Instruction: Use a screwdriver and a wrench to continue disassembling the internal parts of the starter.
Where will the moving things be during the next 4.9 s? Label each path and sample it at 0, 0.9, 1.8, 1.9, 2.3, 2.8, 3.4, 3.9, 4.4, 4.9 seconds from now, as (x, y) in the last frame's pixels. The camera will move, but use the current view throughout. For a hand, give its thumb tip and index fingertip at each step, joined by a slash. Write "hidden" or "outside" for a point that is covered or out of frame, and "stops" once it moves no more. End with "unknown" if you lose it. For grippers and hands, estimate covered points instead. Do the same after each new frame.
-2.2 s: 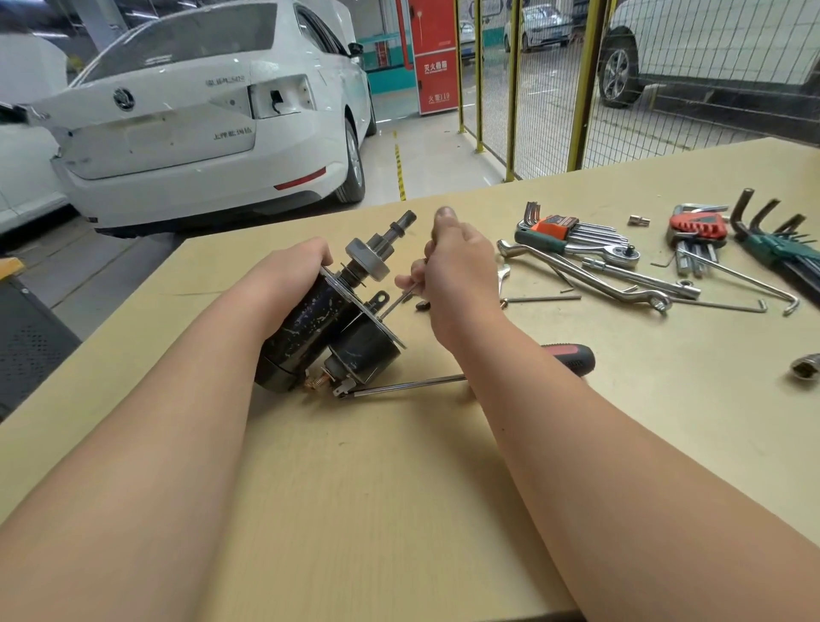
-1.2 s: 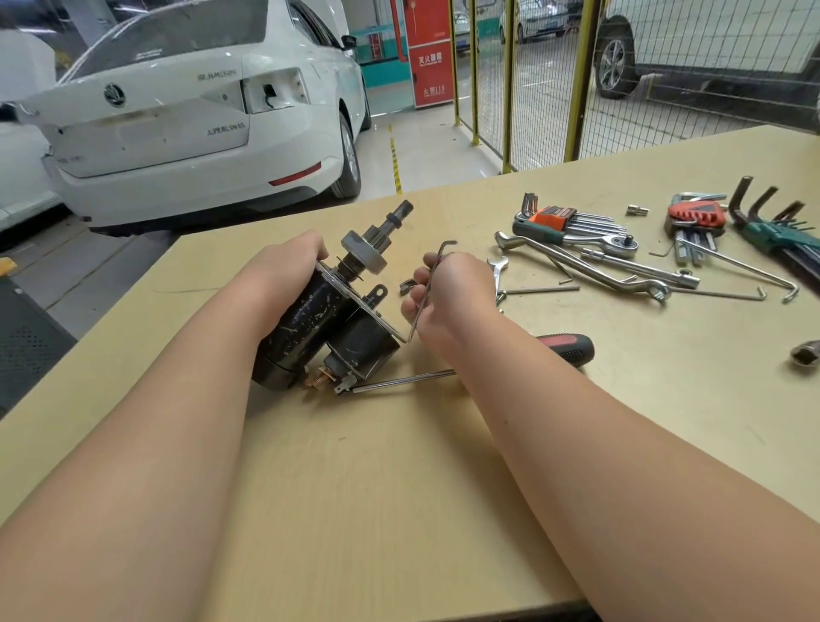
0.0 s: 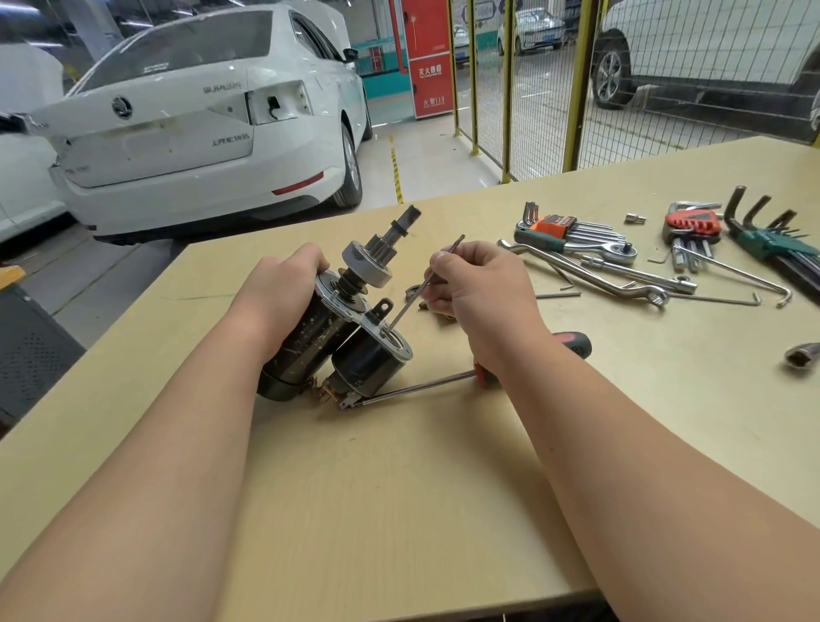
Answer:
black starter motor body: (307, 339) (309, 337) (314, 335) (313, 333) (315, 333) (310, 342) (318, 323) (329, 321) stops
thin silver hex key: (424, 285) (422, 293) (420, 291) (418, 291) (420, 284) (404, 306) (414, 309) (410, 316) (413, 311) hidden
round black rear end cover: (279, 383) (281, 385) (285, 382) (284, 381) (284, 378) (273, 385) (249, 355) stops
left hand: (319, 255)/(332, 286) (321, 255)/(333, 287) (331, 257)/(335, 281) (332, 260)/(336, 285) (335, 270)/(341, 288) (337, 270)/(330, 295) (386, 381)/(346, 347) (388, 390)/(346, 348) stops
right hand: (435, 259)/(433, 264) (437, 264)/(437, 273) (439, 259)/(448, 259) (437, 258)/(441, 260) (435, 256)/(432, 257) (419, 287)/(409, 284) (436, 300)/(429, 298) (420, 289)/(422, 305) (419, 297)/(416, 302) (404, 309)/(403, 316)

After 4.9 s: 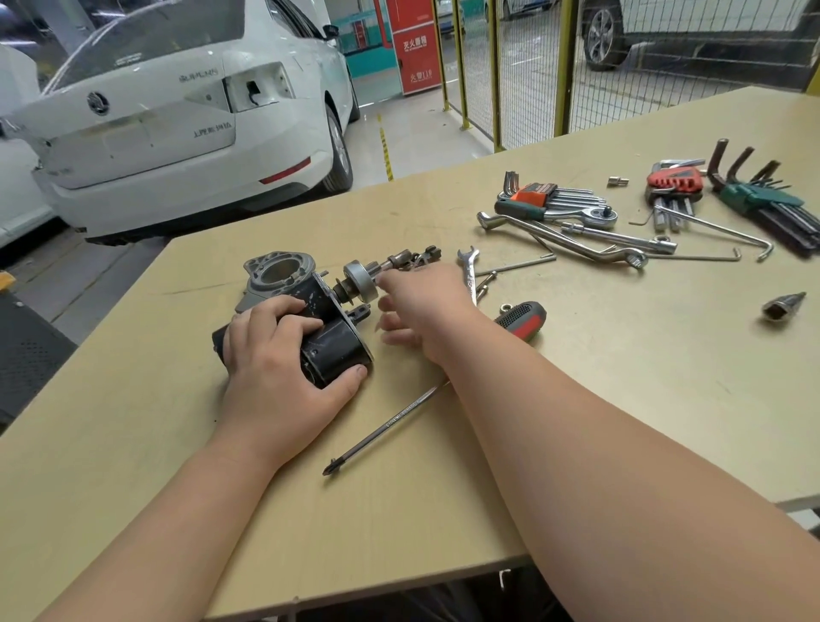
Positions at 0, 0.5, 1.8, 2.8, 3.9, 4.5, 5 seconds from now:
black starter motor body: (305, 301) (302, 298) (301, 303) (261, 299) (261, 297) (255, 298) (252, 300)
black cylindrical solenoid: (332, 351) (331, 352) (334, 350) (301, 341) (305, 344) (316, 339) (317, 336)
thin silver hex key: hidden hidden hidden (430, 247) (385, 290) stops
round black rear end cover: (220, 341) (218, 341) (218, 342) (213, 321) (213, 325) stops
left hand: (362, 371)/(321, 330) (362, 370)/(322, 331) (367, 367)/(326, 327) (341, 342)/(302, 309) (334, 343)/(326, 315) (338, 323)/(330, 319) (330, 322)/(326, 312)
right hand: (379, 287)/(378, 295) (345, 301)/(365, 330) (349, 305)/(368, 335) (452, 235)/(451, 251) (415, 274)/(419, 296) (415, 281)/(421, 304) (417, 280)/(423, 306)

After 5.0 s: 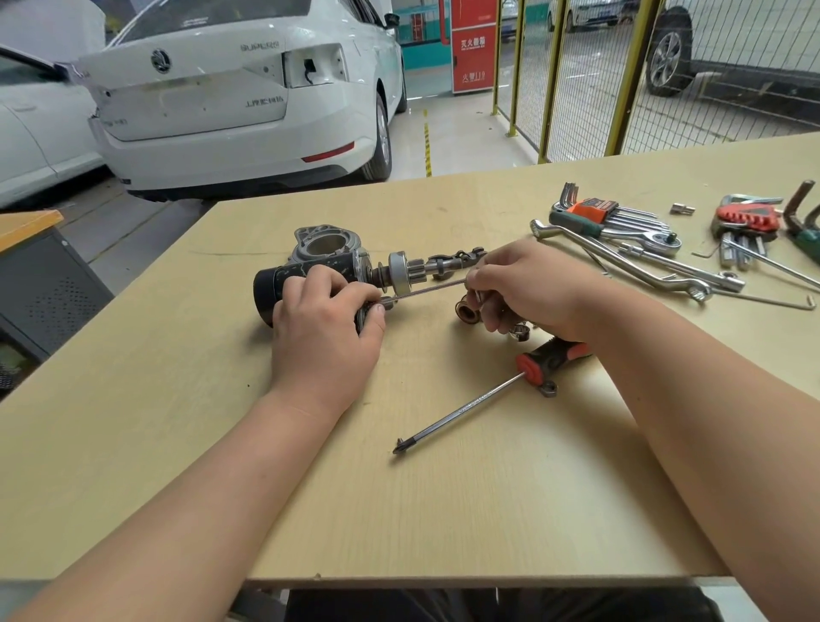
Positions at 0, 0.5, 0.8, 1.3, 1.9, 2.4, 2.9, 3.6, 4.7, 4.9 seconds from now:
black cylindrical solenoid: (360, 318) (362, 319) (361, 318) (353, 314) (353, 314) (353, 315) (345, 320) stops
thin silver hex key: (436, 287) (438, 287) (435, 288) (416, 298) (416, 299) (416, 301) (411, 307) (389, 301) (394, 303) (384, 293)
left hand: (376, 306)/(372, 296) (375, 307)/(377, 295) (374, 306)/(377, 293) (372, 307)/(371, 285) (374, 307)/(370, 291) (372, 308)/(369, 291) (384, 336)/(349, 285) (371, 332)/(354, 297) (378, 335)/(355, 295) (385, 345)/(355, 295)
right hand: (470, 278)/(472, 305) (473, 279)/(473, 302) (470, 281)/(468, 305) (440, 280)/(451, 314) (442, 283)/(455, 315) (443, 287)/(449, 315) (440, 303)/(437, 311) (419, 278)/(426, 295) (392, 302)/(391, 287) (377, 300)/(396, 318)

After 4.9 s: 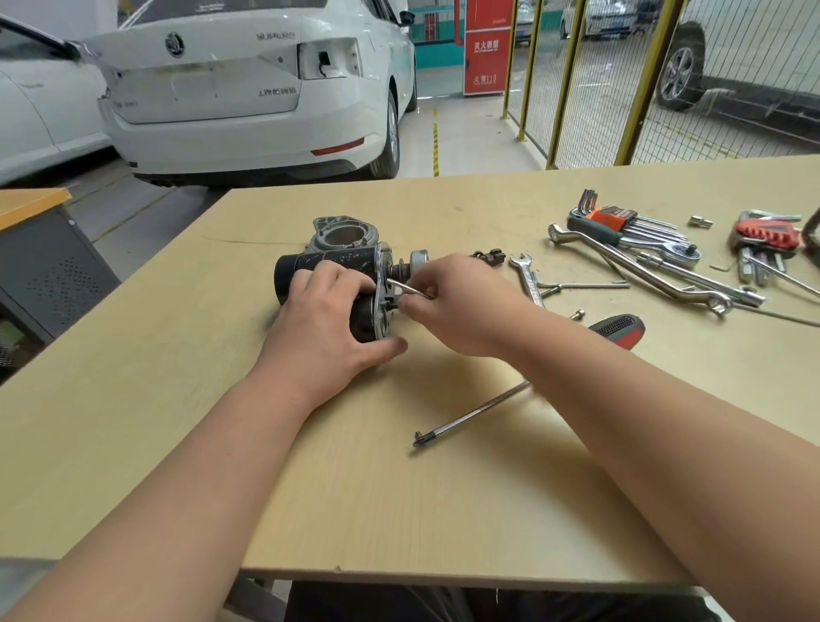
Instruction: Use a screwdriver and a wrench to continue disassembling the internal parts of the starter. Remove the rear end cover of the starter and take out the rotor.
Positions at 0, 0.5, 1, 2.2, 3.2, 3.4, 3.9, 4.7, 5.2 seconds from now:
black starter motor body: (333, 259) (329, 260) (329, 272) (329, 272) (356, 239) (330, 277) (365, 284) (419, 271) (429, 263)
black cylindrical solenoid: (363, 317) (350, 320) (320, 324) (180, 293) (167, 285) (208, 309) (190, 269) (295, 298) (295, 298)
thin silver hex key: (410, 289) (389, 292) (389, 293) (442, 333) (480, 333) (488, 333) stops
round black rear end cover: (284, 277) (283, 271) (280, 276) (280, 276) (293, 310) (284, 291) (338, 323) (459, 308) (471, 309)
left hand: (405, 341)/(375, 290) (386, 352)/(367, 296) (337, 314)/(342, 293) (149, 261)/(193, 271) (166, 254)/(186, 276) (238, 267)/(224, 289) (296, 278)/(326, 280) (450, 315)/(435, 257) (466, 306)/(436, 269)
right hand: (399, 296)/(418, 314) (386, 303)/(384, 310) (383, 301)/(382, 310) (451, 320)/(455, 324) (273, 276)/(267, 280) (333, 224)/(335, 218) (419, 217)/(407, 206) (594, 244)/(566, 250) (747, 253)/(733, 251)

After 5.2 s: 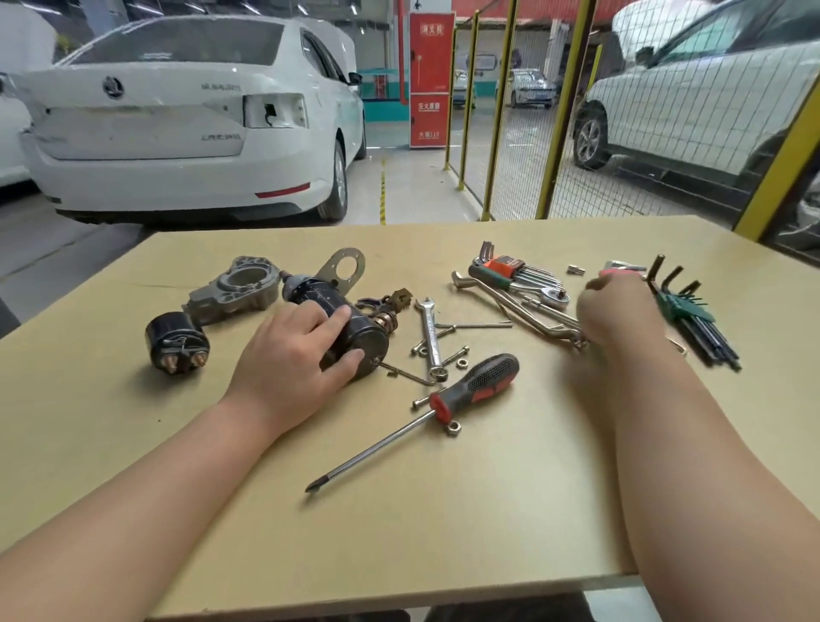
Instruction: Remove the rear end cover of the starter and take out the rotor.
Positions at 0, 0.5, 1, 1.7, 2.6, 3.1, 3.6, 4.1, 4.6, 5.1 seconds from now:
black starter motor body: (328, 308) (347, 315) (347, 315) (347, 315) (357, 302) stops
black cylindrical solenoid: (177, 341) (177, 341) (177, 341) (238, 326) (229, 349) stops
red and black screwdriver: (438, 409) (438, 409) (534, 359) (643, 392) stops
chrome socket extension bar: (551, 313) (524, 308) (535, 249) (459, 325) (428, 340) (429, 324) (424, 316) (419, 315) (421, 316) (428, 313)
long offset ring wrench: (518, 309) (481, 316) (467, 297) stops
round black rear end cover: (366, 349) (394, 328) (394, 328) (394, 328) (393, 323) (397, 313) stops
left hand: (357, 347)/(336, 313) (425, 386)/(411, 363) (510, 337)/(510, 336) (262, 318)/(249, 295) (387, 324)/(372, 286) (400, 321)/(376, 281) stops
right hand: (595, 297)/(588, 295) (543, 308)/(537, 303) (549, 259)/(537, 270) (471, 319)/(472, 336) (436, 341)/(444, 352) (457, 322)/(452, 319) (446, 311)/(446, 304) (434, 314)/(439, 303) (420, 319)/(431, 306) (423, 310)/(431, 303)

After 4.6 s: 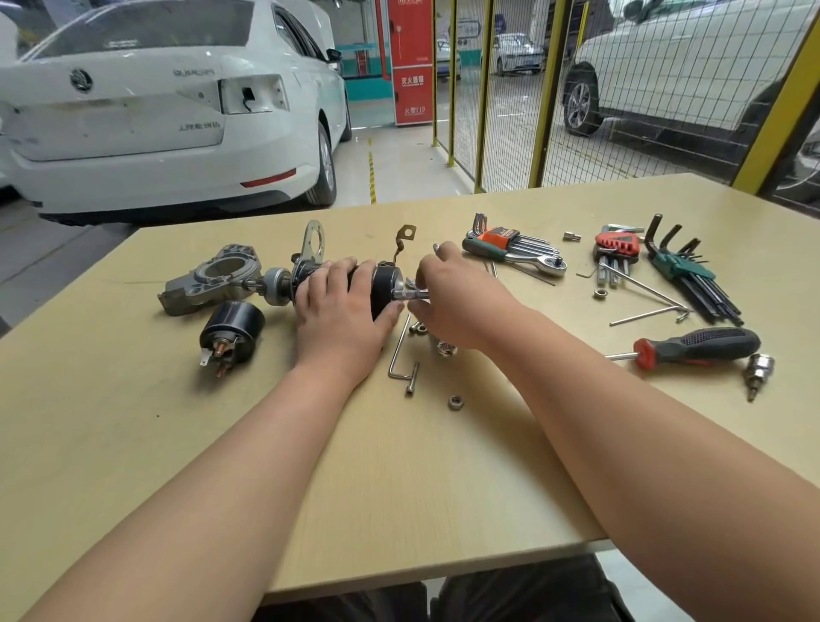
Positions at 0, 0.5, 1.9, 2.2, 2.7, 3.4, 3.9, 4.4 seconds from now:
black starter motor body: (351, 280) (350, 280) (345, 296) (341, 290) (338, 289) (338, 290) (335, 291) (331, 290)
chrome socket extension bar: (416, 294) (423, 289) (406, 313) (403, 300) (402, 298) stops
round black rear end cover: (388, 289) (388, 291) (376, 304) (371, 292) (372, 292) (371, 293) (367, 293) (363, 292)
left hand: (395, 296)/(364, 257) (395, 299)/(365, 258) (386, 330)/(365, 260) (380, 322)/(354, 258) (380, 322)/(351, 258) (379, 326)/(349, 262) stops
right hand: (416, 296)/(426, 283) (418, 287)/(426, 280) (432, 311)/(427, 311) (429, 296)/(424, 284) (428, 291)/(426, 288) (417, 302)/(419, 290) (420, 304)/(414, 299) (418, 306)/(416, 299)

